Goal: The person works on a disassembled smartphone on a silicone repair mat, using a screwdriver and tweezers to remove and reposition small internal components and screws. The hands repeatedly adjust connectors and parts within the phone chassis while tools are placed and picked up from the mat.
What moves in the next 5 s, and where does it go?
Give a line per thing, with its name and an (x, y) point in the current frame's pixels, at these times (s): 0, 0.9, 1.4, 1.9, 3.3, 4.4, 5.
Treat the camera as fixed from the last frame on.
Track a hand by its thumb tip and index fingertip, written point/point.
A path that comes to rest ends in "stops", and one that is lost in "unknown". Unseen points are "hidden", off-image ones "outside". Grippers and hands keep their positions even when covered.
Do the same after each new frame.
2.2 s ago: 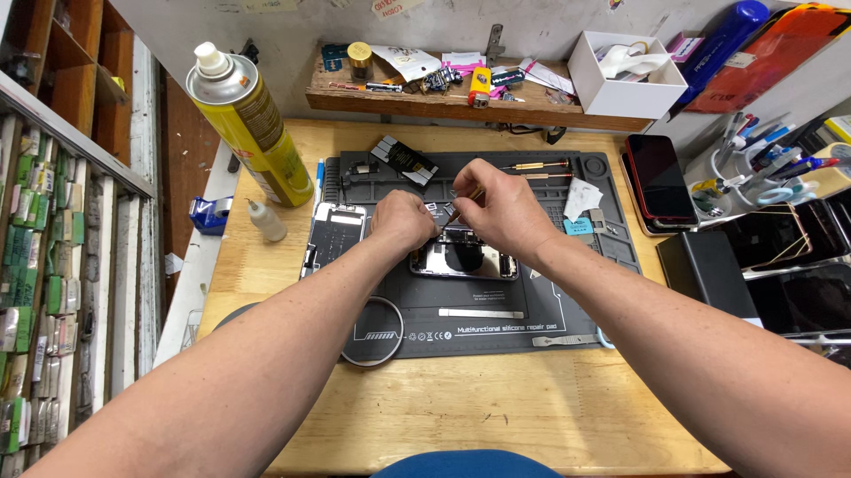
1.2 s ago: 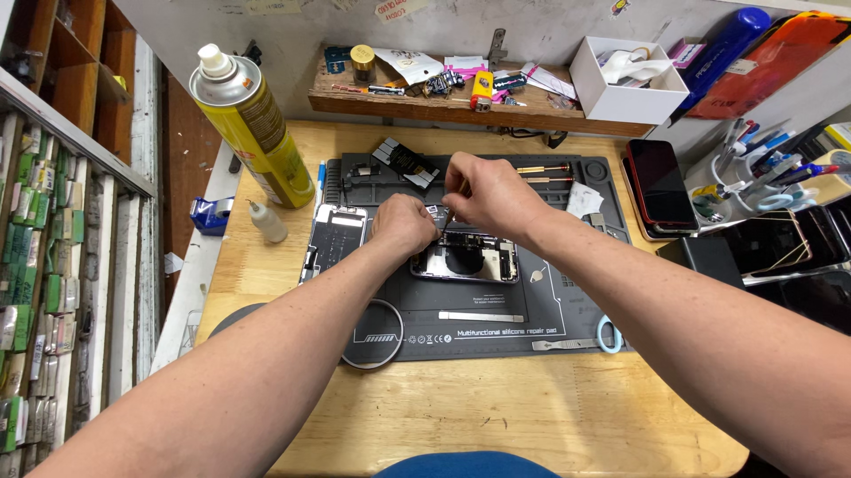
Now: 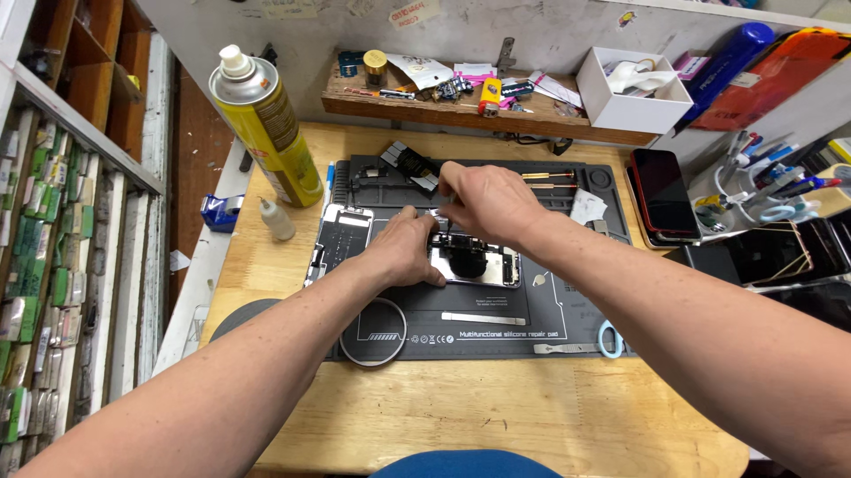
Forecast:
metal tweezers: (449, 212) hidden hidden hidden (543, 233) hidden hidden
left hand: (443, 288)/(433, 227) (444, 285)/(431, 229) (444, 286)/(432, 231) (443, 282)/(435, 221) (445, 243)/(434, 225) (492, 202)/(499, 204) (481, 203)/(494, 204)
right hand: (444, 212)/(452, 190) (447, 209)/(443, 179) (442, 209)/(435, 180) (500, 239)/(498, 182) (550, 252)/(559, 234) (524, 217)/(527, 204) (504, 215)/(501, 194)

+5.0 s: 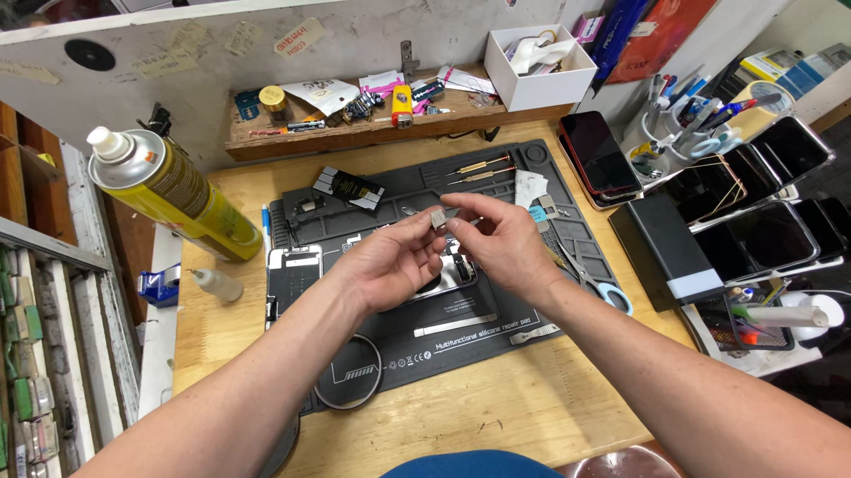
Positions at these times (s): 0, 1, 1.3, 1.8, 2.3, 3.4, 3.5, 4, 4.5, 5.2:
small square metal phone component: (439, 219) (431, 280) (430, 270) (437, 256) (437, 269) (441, 242) (440, 245) (439, 246) (439, 250) (430, 250)
left hand: (425, 215)/(439, 212) (427, 282)/(421, 267) (422, 272)/(417, 257) (423, 265)/(431, 259) (428, 275)/(432, 271) (441, 269)/(436, 256) (447, 274)/(438, 255) (450, 278)/(437, 253) (449, 279)/(437, 253) (415, 244)/(422, 233)
right hand: (448, 224)/(441, 202) (436, 287)/(429, 278) (438, 280)/(434, 267) (439, 266)/(440, 254) (439, 279)/(443, 271) (446, 246)/(444, 233) (446, 245)/(442, 234) (446, 248)/(439, 237) (448, 255)/(442, 243) (433, 258)/(445, 245)

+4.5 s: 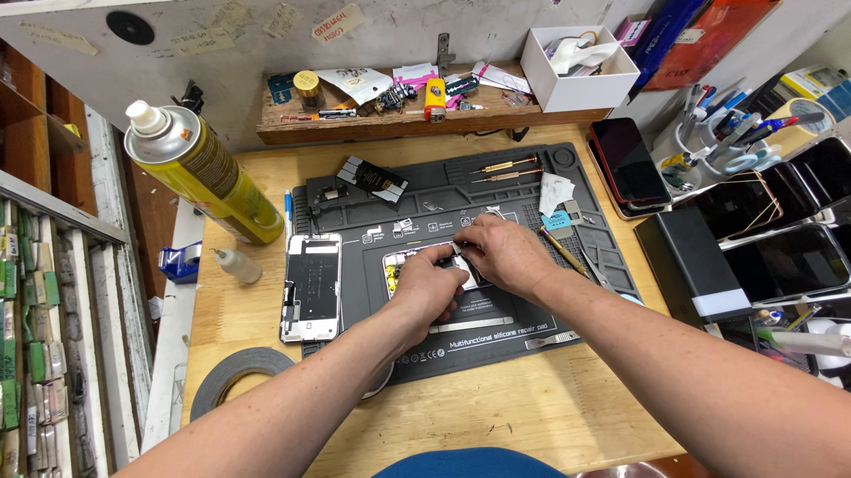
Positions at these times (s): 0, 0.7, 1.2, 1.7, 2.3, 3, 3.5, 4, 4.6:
left hand: (465, 276)/(452, 249) (432, 239)/(439, 228) (446, 247)/(444, 240) (451, 249)/(442, 242) (452, 248)/(439, 235) (451, 251)/(438, 236) stops

